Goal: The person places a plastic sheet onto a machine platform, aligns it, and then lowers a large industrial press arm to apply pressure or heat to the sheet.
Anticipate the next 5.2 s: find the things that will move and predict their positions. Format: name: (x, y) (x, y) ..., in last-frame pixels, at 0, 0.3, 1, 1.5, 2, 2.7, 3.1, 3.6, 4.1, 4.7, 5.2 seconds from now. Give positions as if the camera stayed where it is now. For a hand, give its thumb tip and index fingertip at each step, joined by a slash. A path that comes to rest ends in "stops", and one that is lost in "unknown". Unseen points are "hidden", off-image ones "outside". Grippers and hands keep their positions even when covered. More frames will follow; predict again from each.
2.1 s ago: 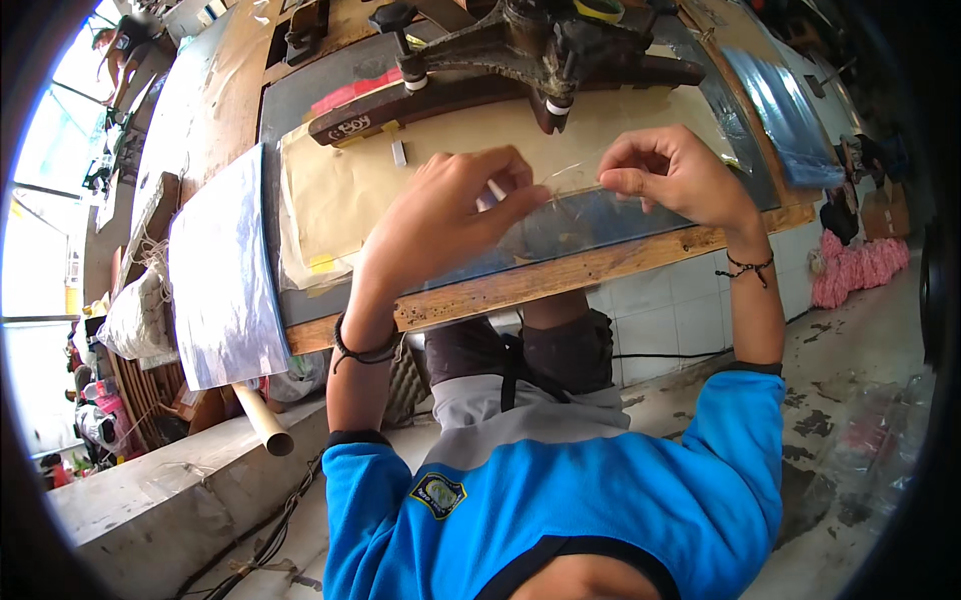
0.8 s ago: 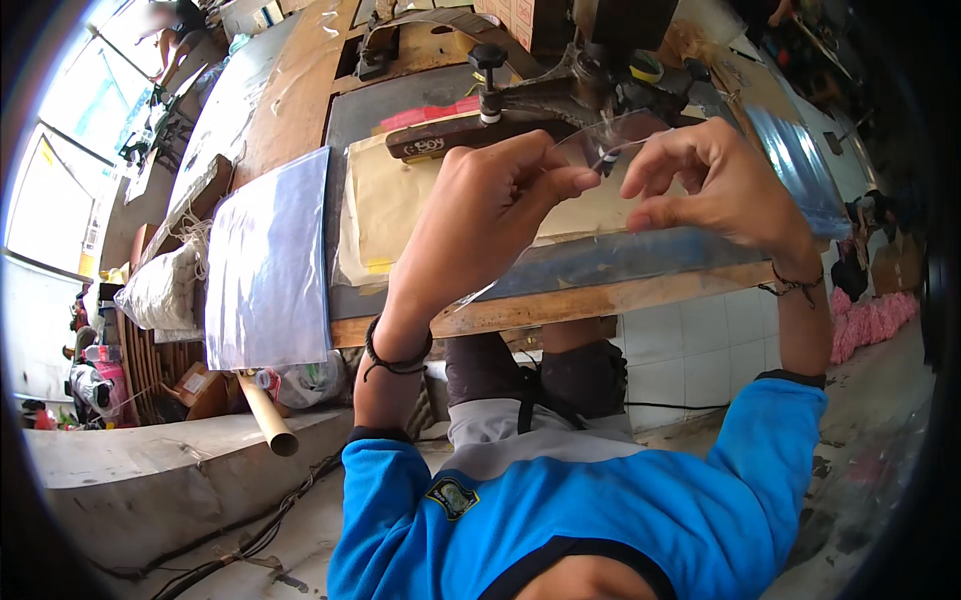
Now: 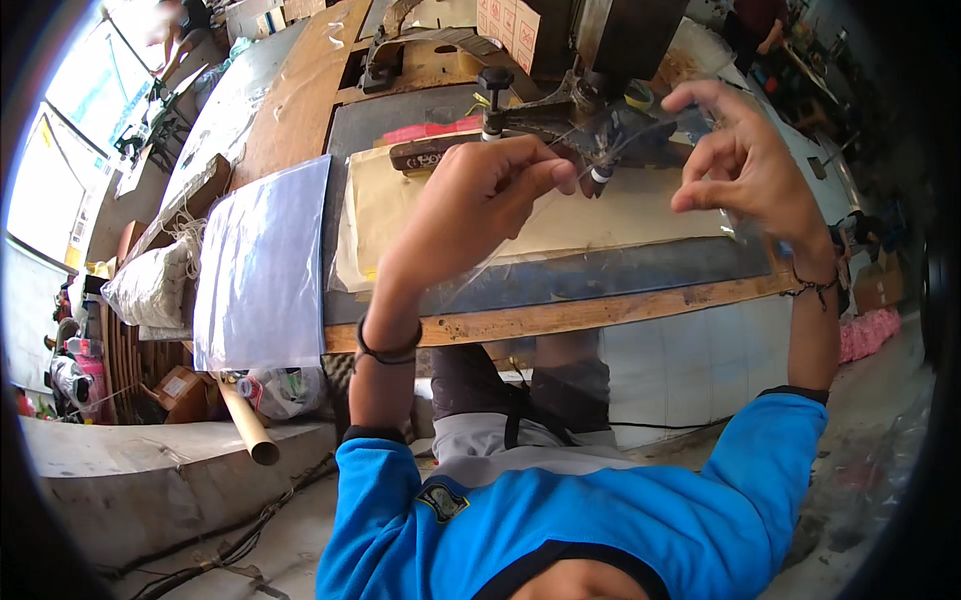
clear plastic sheet: (608, 217) (603, 203) (610, 187) (596, 177) (558, 289) (549, 296) (542, 293) (565, 288) (557, 290) (556, 295) (572, 282)
left hand: (565, 169)/(554, 190) (547, 185)/(529, 205) (536, 210)/(537, 197) (462, 189)/(464, 189) (472, 235)/(483, 225) (522, 286)/(542, 245) (511, 293)/(518, 240) (483, 297)/(476, 243) (531, 289)/(525, 234) (461, 278)/(456, 249) (556, 286)/(539, 225)
right hand: (671, 203)/(663, 109) (687, 184)/(679, 88) (682, 188)/(677, 137) (726, 137)/(713, 142) (659, 234)/(650, 223) (577, 273)/(558, 248) (562, 294)/(552, 237) (635, 274)/(643, 226) (569, 284)/(562, 235) (666, 259)/(669, 219) (570, 286)/(564, 230)

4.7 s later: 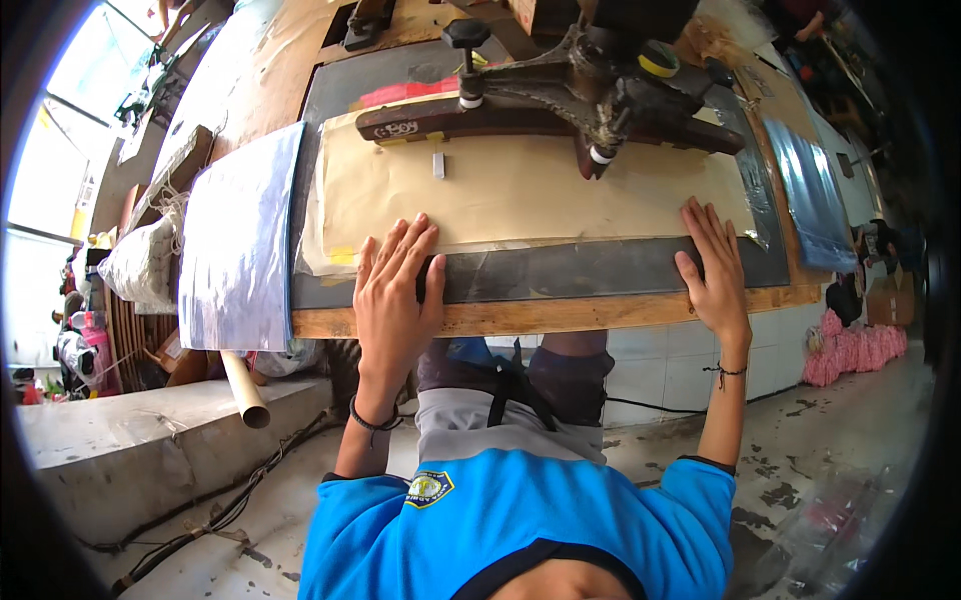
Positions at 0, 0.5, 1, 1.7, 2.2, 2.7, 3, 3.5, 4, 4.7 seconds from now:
clear plastic sheet: (544, 285) (562, 272) (553, 280) (565, 286) (565, 268) (561, 270) (566, 271) (559, 279) (550, 283) (557, 276)
left hand: (436, 261)/(433, 228) (544, 276)/(529, 205) (436, 290)/(407, 229) (515, 285)/(506, 224) (514, 255)/(503, 202) (504, 239)/(498, 189) (502, 277)/(480, 210) (494, 273)/(477, 211) (500, 264)/(481, 203) (480, 263)/(468, 217)
right hand: (676, 254)/(685, 209) (559, 277)/(559, 211) (708, 253)/(718, 217) (566, 284)/(562, 230) (648, 246)/(652, 207) (634, 247)/(649, 208) (667, 259)/(678, 227) (665, 249)/(673, 226) stops

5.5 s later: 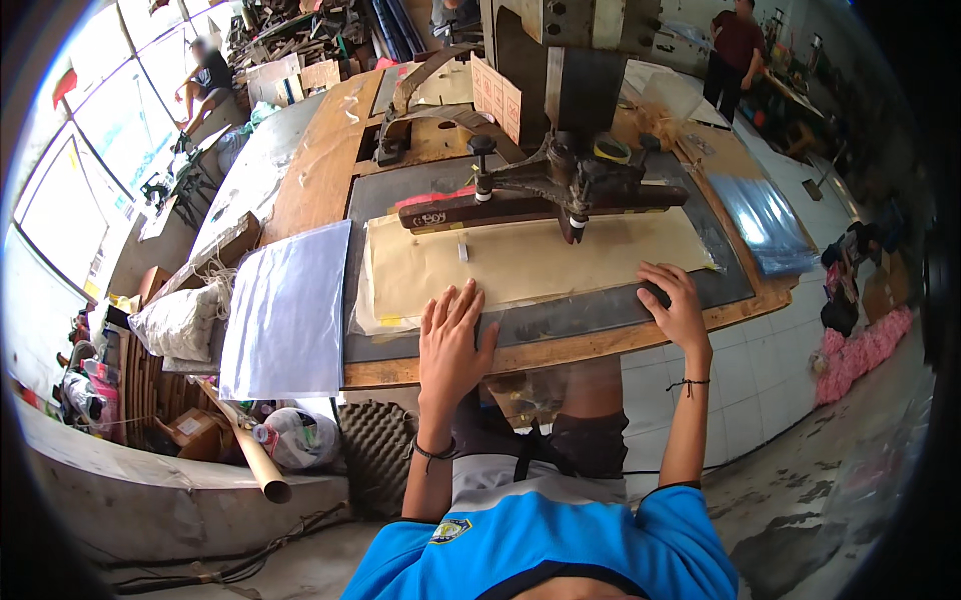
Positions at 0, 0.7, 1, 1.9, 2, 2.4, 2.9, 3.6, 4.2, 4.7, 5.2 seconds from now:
clear plastic sheet: (553, 333) (552, 334) (552, 334) (555, 328) (554, 331) (551, 332) (552, 331) (555, 329) (549, 333) (552, 346) (561, 354)
left hand: (492, 327)/(478, 293) (490, 325)/(478, 290) (479, 325)/(478, 297) (476, 322)/(480, 302) (472, 323)/(477, 302) (468, 328)/(476, 307) (467, 322)/(474, 306) (475, 318)/(464, 296) (479, 322)/(466, 297) (473, 328)/(473, 321) (487, 363)/(456, 391)
right hand: (638, 292)/(641, 276) (635, 291)/(638, 272) (638, 289)/(640, 274) (652, 280)/(648, 270) (651, 281)/(649, 272) (654, 284)/(651, 273) (653, 283)/(652, 273) (652, 281)/(651, 273) (651, 284)/(650, 276) (659, 292)/(657, 287) (670, 312)/(697, 317)

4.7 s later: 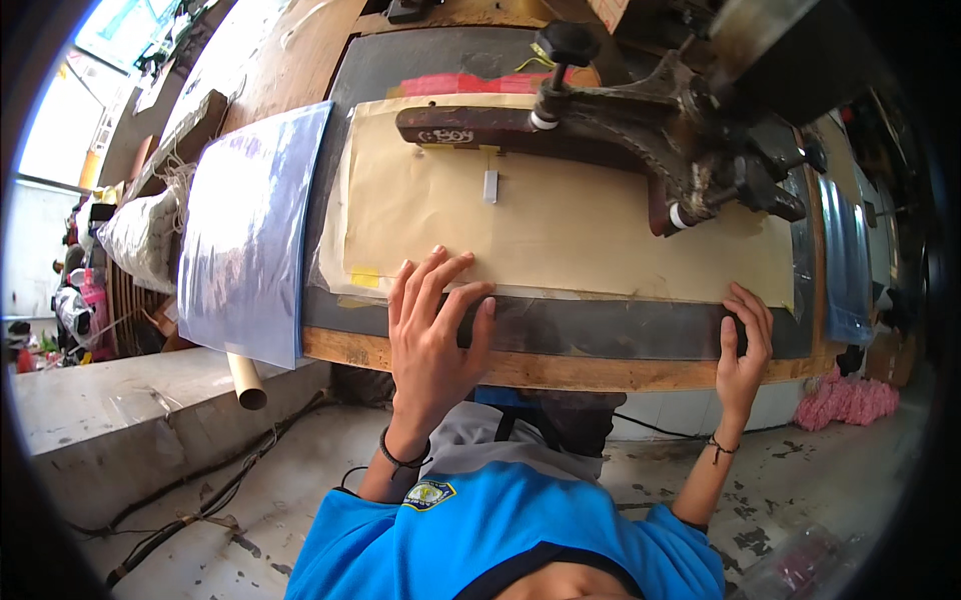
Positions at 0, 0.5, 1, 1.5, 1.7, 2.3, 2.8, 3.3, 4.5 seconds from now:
clear plastic sheet: (578, 333) (586, 354) (581, 332) (574, 317) stops
left hand: (481, 303)/(483, 292) (490, 359)/(440, 395) (464, 320)/(444, 367) (410, 331)/(394, 387) (388, 364)/(355, 354) (392, 357)/(350, 322) (390, 372)/(342, 316) (388, 367)/(339, 312) (386, 362)/(340, 314)
right hand: (725, 316)/(725, 303) (724, 339)/(749, 365) (728, 337)/(750, 371) (745, 348)/(740, 393) (731, 402)/(734, 403) (735, 422)/(787, 336) (709, 399)/(748, 339) (715, 381)/(740, 327) (729, 396)/(774, 343)

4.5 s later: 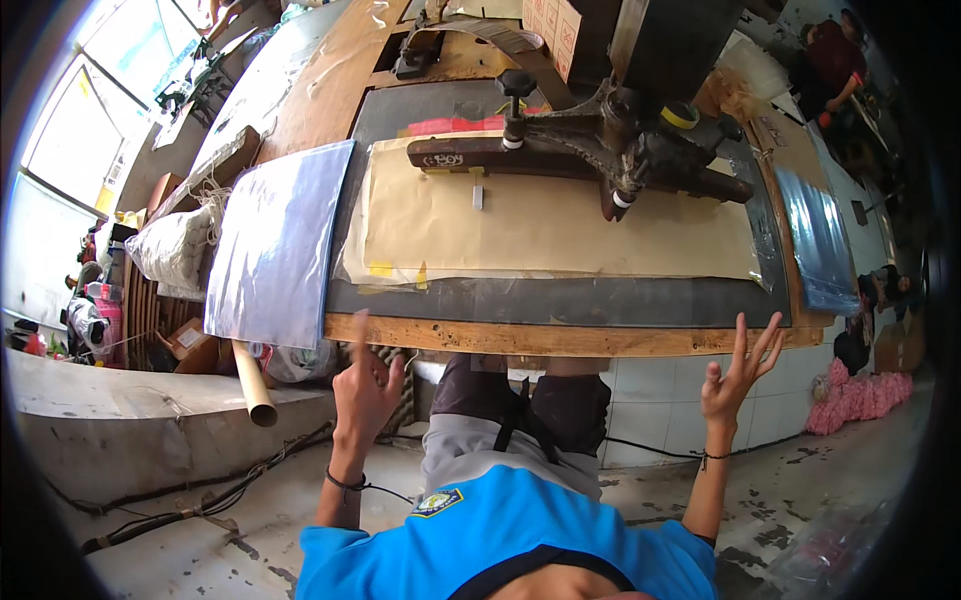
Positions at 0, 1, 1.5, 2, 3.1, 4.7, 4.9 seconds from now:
left hand: (395, 361)/(358, 311) (383, 361)/(351, 313) (374, 358)/(359, 305) (377, 367)/(370, 317) (366, 368)/(373, 328) (416, 271)/(404, 242) (413, 271)/(402, 244)
right hand: (711, 366)/(747, 314) (721, 365)/(763, 314) (705, 364)/(739, 311) (709, 357)/(734, 307) (713, 352)/(732, 314) (703, 282)/(698, 276) (705, 284)/(700, 279)

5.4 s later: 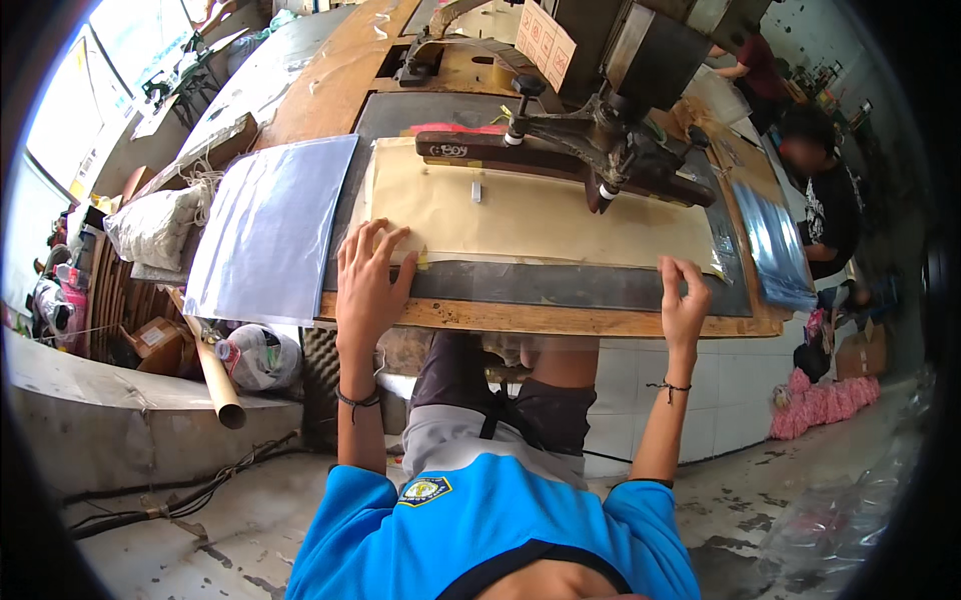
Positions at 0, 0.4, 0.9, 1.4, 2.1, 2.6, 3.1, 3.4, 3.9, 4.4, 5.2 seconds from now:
clear plastic sheet: (541, 294) (526, 293) (526, 294) (528, 291) (563, 297) (567, 296) (578, 312) (569, 313) (582, 313) (578, 301) (562, 312)
left hand: (410, 255)/(401, 230) (407, 254)/(399, 230) (407, 256)/(400, 232) (407, 255)/(402, 234) (565, 314)/(568, 272) (583, 280)/(577, 261) (586, 262)/(581, 273) (576, 271)/(568, 283) (583, 280)/(571, 288) (595, 274)/(577, 289) (569, 295)/(569, 261)
right hand: (661, 261)/(660, 253) (602, 261)/(611, 227) (604, 261)/(611, 226) (623, 274)/(625, 237) (631, 288)/(645, 263) (605, 274)/(606, 263) (610, 287)/(610, 282) (620, 278)/(624, 264) (647, 306)/(663, 275) (583, 303)/(612, 254) (586, 298)/(600, 258)

